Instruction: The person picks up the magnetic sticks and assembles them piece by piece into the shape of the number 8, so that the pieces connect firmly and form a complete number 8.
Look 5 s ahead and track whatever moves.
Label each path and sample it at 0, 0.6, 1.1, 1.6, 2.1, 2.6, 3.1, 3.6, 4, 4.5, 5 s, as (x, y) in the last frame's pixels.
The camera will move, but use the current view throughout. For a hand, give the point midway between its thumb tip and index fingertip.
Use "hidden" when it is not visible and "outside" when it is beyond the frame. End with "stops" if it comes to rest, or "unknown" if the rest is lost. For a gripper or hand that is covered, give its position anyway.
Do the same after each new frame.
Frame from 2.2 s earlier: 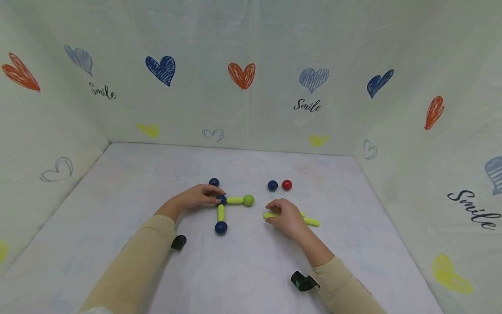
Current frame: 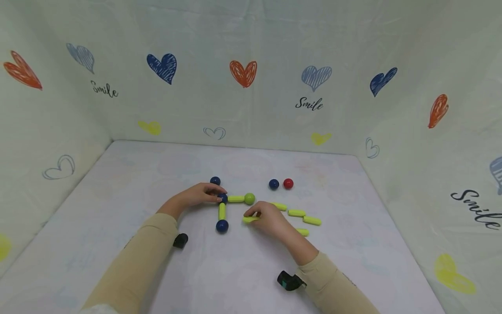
yellow-green magnetic stick: (251, 220) (244, 224) (241, 226) (237, 226) stops
right hand: (244, 222) (236, 227) (233, 229) (231, 228) (229, 228) (230, 227) (244, 213) (259, 196) (267, 190) stops

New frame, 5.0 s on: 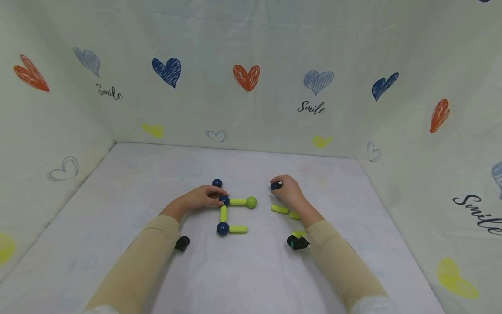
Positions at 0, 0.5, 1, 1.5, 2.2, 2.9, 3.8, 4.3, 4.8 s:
dark blue magnetic ball: (275, 187) (274, 188) (272, 192) (269, 201) (263, 210) (258, 219) (253, 224) stops
right hand: (269, 189) (269, 190) (266, 194) (262, 203) (254, 214) (248, 225) (243, 232) stops

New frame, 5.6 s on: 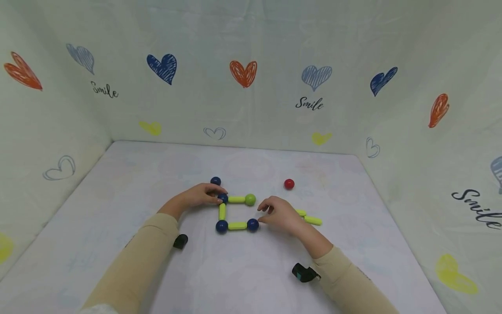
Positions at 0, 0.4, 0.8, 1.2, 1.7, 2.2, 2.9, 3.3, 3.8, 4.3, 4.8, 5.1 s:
yellow-green magnetic stick: (279, 206) (279, 206) (278, 205) (278, 206) (278, 206) (276, 205) (265, 202) (259, 201) (255, 204) (253, 206) stops
right hand: (256, 218) (266, 210) (271, 207) (274, 208) (273, 208) (271, 207) (260, 204) (254, 203) (249, 201) (249, 202) stops

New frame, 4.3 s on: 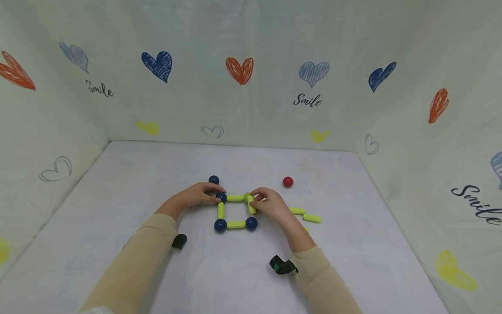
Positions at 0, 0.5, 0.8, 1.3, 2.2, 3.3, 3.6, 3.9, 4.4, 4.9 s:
right hand: (247, 201) (246, 202) (245, 203) (246, 204) (246, 207) (252, 203) (262, 206) (271, 213) (282, 225) (290, 231)

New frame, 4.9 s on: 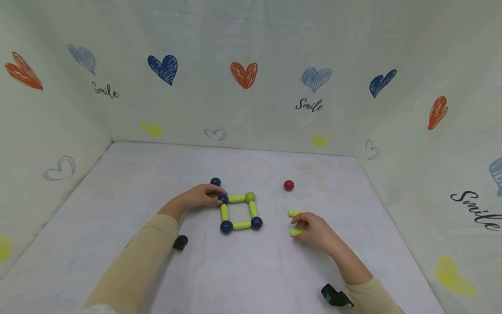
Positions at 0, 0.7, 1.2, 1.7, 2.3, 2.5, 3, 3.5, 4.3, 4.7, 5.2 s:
yellow-green magnetic stick: (298, 233) (299, 232) (292, 230) (277, 235) (260, 236) (256, 236) (245, 238) (239, 239) (231, 244) (229, 244) (227, 243)
right hand: (291, 234) (295, 237) (285, 234) (271, 239) (256, 239) (251, 238) (240, 236) (232, 238) (226, 241) stops

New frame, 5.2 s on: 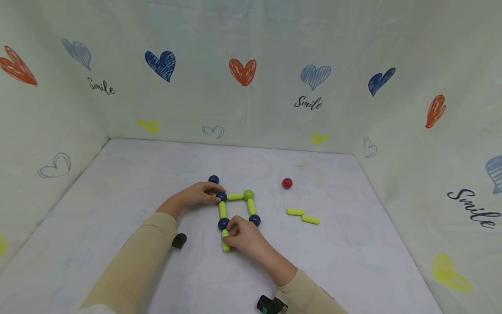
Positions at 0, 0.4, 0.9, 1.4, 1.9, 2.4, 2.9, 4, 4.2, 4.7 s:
dark blue magnetic ball: (254, 220) (255, 219) (253, 211) (256, 202) (256, 196) stops
yellow-green magnetic stick: (251, 207) (252, 205) (251, 198) (254, 190) (255, 185) (256, 180) stops
yellow-green magnetic stick: (226, 241) (225, 238) (226, 228) (227, 215) (226, 208) stops
dark blue magnetic ball: (213, 181) (213, 181) (213, 181) (213, 181) (214, 182) (213, 182) (213, 182) (212, 186) (211, 189) (216, 198)
green magnetic ball: (249, 194) (250, 193) (249, 187) (253, 180) (255, 175) stops
dark blue magnetic ball: (224, 224) (224, 222) (224, 213) (227, 202) (227, 195) stops
dark blue magnetic ball: (222, 197) (223, 195) (223, 189) (227, 179) (231, 172) stops
yellow-green magnetic stick: (235, 196) (236, 195) (236, 188) (240, 180) (243, 175) stops
yellow-green magnetic stick: (223, 209) (223, 208) (223, 200) (228, 189) (229, 183) stops
left hand: (219, 197) (220, 195) (217, 192) (213, 189) (210, 185) (209, 183) (210, 183) (209, 187) (209, 191) (214, 201)
right hand: (221, 239) (221, 236) (221, 225) (223, 212) (222, 204) (229, 199) (244, 194) stops

